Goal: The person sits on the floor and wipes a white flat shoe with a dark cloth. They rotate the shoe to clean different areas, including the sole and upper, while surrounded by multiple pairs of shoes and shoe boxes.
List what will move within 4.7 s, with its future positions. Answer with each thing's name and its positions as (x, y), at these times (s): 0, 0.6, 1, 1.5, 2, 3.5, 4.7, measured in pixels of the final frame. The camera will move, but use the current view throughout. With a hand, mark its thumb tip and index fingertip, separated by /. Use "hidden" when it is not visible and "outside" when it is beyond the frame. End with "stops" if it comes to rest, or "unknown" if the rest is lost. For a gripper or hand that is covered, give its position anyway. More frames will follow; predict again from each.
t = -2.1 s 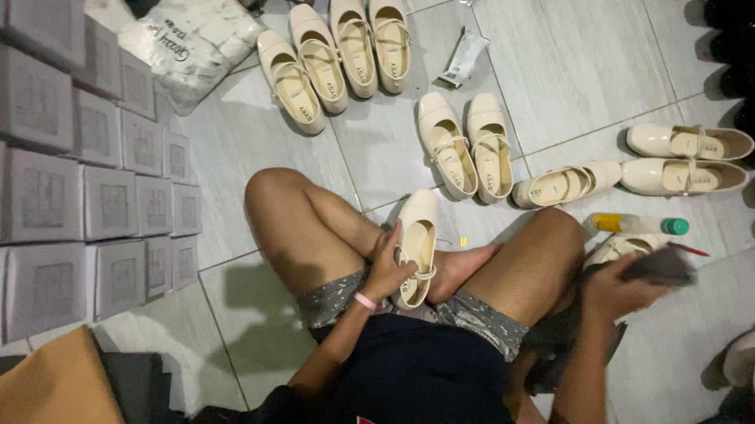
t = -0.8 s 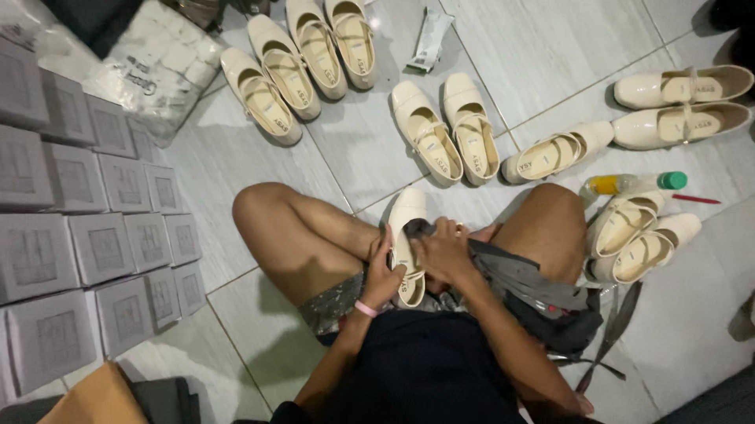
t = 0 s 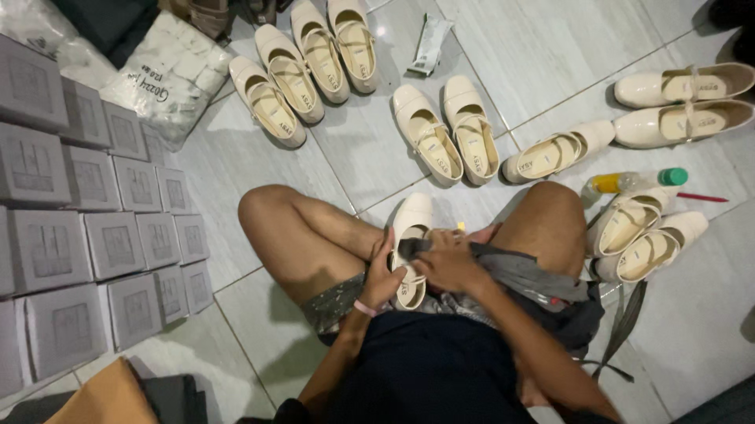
cream flat shoe with strap: (410, 241) (411, 241) (407, 238) (407, 241) (424, 246) (427, 245) (418, 266)
dark grey cloth: (525, 280) (524, 272) (526, 275) (525, 274) (531, 277) (555, 283) (538, 275)
left hand: (402, 266)/(390, 225) (401, 264)/(391, 225) (406, 267)/(385, 226) (414, 269)/(382, 231) (433, 277)/(399, 234) (387, 298)/(404, 226) (406, 283)/(417, 250)
right hand: (411, 257)/(419, 256) (422, 269)/(432, 262) (412, 262)/(416, 257) (421, 250)/(429, 244) (448, 210)/(452, 222) (444, 286)/(463, 276) (425, 249)/(429, 255)

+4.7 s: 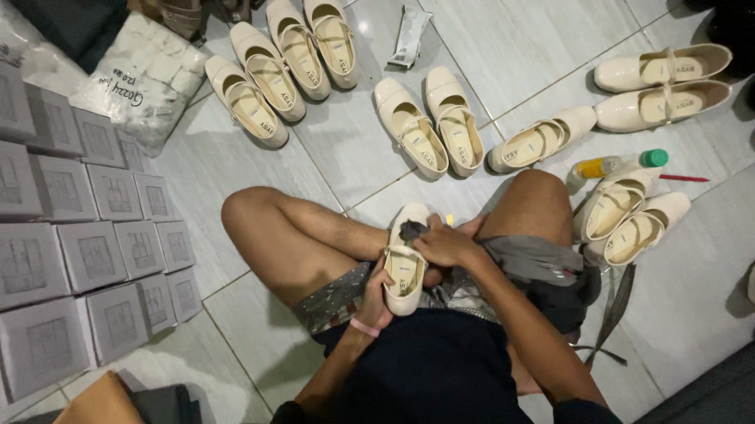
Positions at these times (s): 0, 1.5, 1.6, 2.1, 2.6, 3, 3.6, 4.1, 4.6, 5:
cream flat shoe with strap: (406, 259) (407, 239) (404, 237) (579, 223) (628, 248) (588, 254) (576, 246) (500, 258) (506, 257) (516, 264)
dark grey cloth: (525, 264) (518, 262) (517, 259) (602, 300) (619, 379) (640, 325) (618, 304) (586, 265) (573, 239) (569, 239)
small bottle with green cap and yellow label: (618, 165) (618, 165) (618, 165) (618, 165) (618, 165) (618, 165) (618, 165) (618, 165) (628, 182) (675, 210)
left hand: (394, 277)/(405, 244) (431, 308)/(414, 269) (430, 296)/(411, 266) (550, 300)/(551, 267) (570, 338)/(592, 315) (545, 327)/(551, 295) (534, 327)/(545, 299) (499, 331)/(496, 287) (504, 323)/(503, 274) (505, 334)/(515, 297)
right hand: (413, 242)/(417, 248) (411, 256)/(409, 247) (410, 250)/(415, 237) (614, 281)/(615, 275) (607, 287)/(609, 281) (658, 296)/(622, 294) (656, 267)/(660, 257) (625, 192)/(658, 191) (684, 188)/(673, 196) (689, 203)/(676, 192)

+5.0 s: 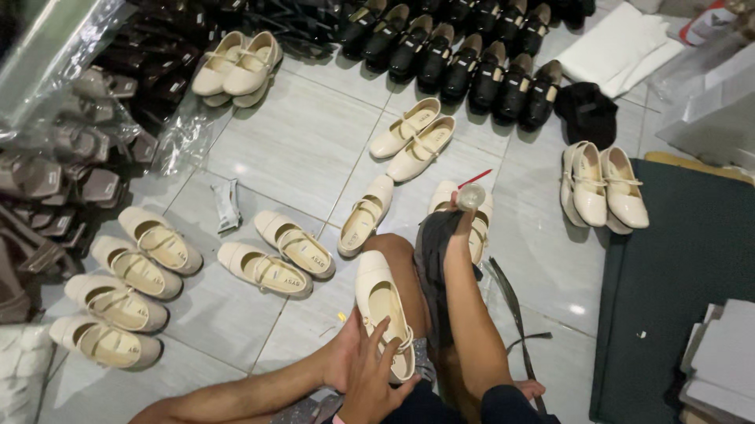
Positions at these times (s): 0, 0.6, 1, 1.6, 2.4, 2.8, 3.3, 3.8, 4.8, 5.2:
dark grey cloth: (433, 259) (441, 273) (441, 284) (445, 290) (448, 284) (449, 292) (446, 292) (449, 292) (449, 297) (448, 289)
small bottle with green cap and yellow label: (470, 198) (428, 206) (410, 207) stops
left hand: (416, 377)/(398, 340) (418, 372)/(402, 331) (408, 382)/(396, 345) (410, 390)/(389, 345) (414, 399)/(396, 350) (408, 394)/(393, 347) (404, 387)/(392, 354) (420, 397)/(403, 350) (419, 402)/(405, 361) (422, 400)/(404, 358)
right hand: (475, 188)/(467, 185) (422, 199)/(437, 196) (416, 310)/(425, 305) (398, 332)/(401, 324) (392, 328)/(399, 316) (399, 332)/(400, 324) (472, 279)/(448, 272) (399, 339)/(397, 328) (402, 347)/(402, 342) (394, 327)/(396, 319)

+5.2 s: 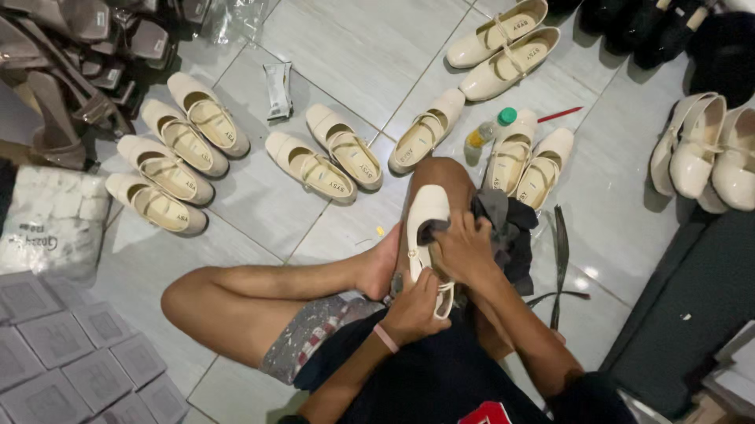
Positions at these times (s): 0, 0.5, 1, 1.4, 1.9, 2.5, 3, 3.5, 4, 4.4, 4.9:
cream flat shoe with strap: (427, 247) (428, 251) (424, 244) (424, 249) (419, 248) (417, 253) (432, 245) (429, 257) (409, 255) (401, 272) (402, 285)
dark grey cloth: (498, 230) (492, 231) (498, 229) (494, 229) (496, 219) (493, 212) (497, 204) (499, 207) (489, 207) (479, 243) (476, 242)
small bottle with green cap and yellow label: (490, 128) (490, 128) (490, 128) (490, 128) (488, 136) (495, 132) (535, 136) (530, 137) (479, 134) (485, 129) (485, 129)
left hand: (446, 327)/(436, 287) (440, 317)/(434, 281) (444, 323)/(434, 282) (438, 316)/(434, 280) (435, 315)/(418, 265) (386, 313)/(396, 256) (430, 320)/(415, 272) (454, 289)/(435, 246) (430, 268)/(410, 229) (408, 274)/(388, 242) (410, 293)/(386, 254)
right hand: (432, 256)/(435, 249) (479, 261)/(473, 251) (432, 253)/(435, 241) (449, 271)/(445, 262) (494, 151)/(512, 143) (493, 125)/(514, 122) (569, 142)/(552, 141) (566, 138)/(558, 139) (486, 132)/(504, 129) (442, 290)/(456, 272) (451, 285)/(462, 272)

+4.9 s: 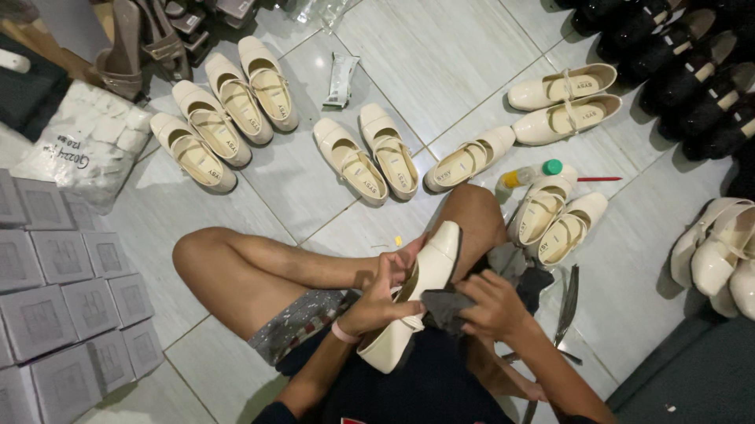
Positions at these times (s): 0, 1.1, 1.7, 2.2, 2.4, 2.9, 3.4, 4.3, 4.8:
cream flat shoe with strap: (415, 294) (413, 297) (403, 315) (408, 316) (406, 311) (400, 308) (398, 317) (397, 326) (397, 289)
dark grey cloth: (495, 273) (484, 272) (464, 264) (466, 265) (452, 283) (455, 272) (492, 265) (472, 271) (439, 246)
left hand: (423, 304)/(406, 262) (380, 272)/(415, 262) (369, 266)/(422, 275) (377, 273)/(413, 266) (376, 281)/(409, 251) (385, 301)/(415, 254) (347, 276)/(407, 262) (362, 271)/(417, 276) (359, 258)/(402, 231)
right hand: (461, 308)/(475, 297) (440, 290)/(441, 273) (448, 278)/(457, 266) (445, 272)/(458, 266) (443, 278)/(448, 264) (440, 284)/(452, 266) (465, 268)/(460, 258) (443, 274)/(460, 259) (424, 271)/(422, 261)

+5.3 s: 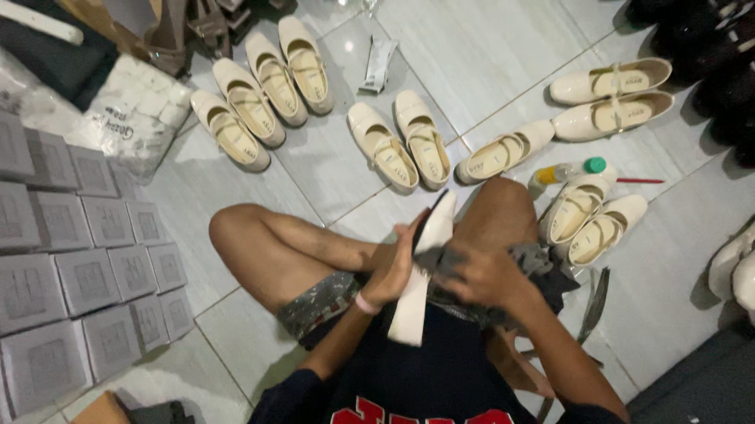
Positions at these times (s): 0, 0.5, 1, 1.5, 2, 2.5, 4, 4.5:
cream flat shoe with strap: (419, 271) (414, 225) (395, 215) (396, 225) (400, 236) (394, 235) (354, 217) (340, 223)
dark grey cloth: (484, 273) (500, 284) (497, 282) (507, 295) (510, 295) (511, 302) (495, 289) (499, 285)
left hand: (394, 226)/(430, 211) (398, 186)/(409, 178) (356, 182)/(390, 172) (360, 206)/(403, 192) (374, 221)/(422, 217) (386, 224)/(421, 221) (312, 237)/(316, 207) (311, 250)/(311, 221)
right hand: (448, 278)/(444, 271) (442, 314)/(447, 299) (448, 313)/(455, 299) (420, 297)/(439, 288) (420, 281)/(425, 270) (410, 309)/(407, 288) (420, 262)/(420, 259) (415, 259)/(433, 263)

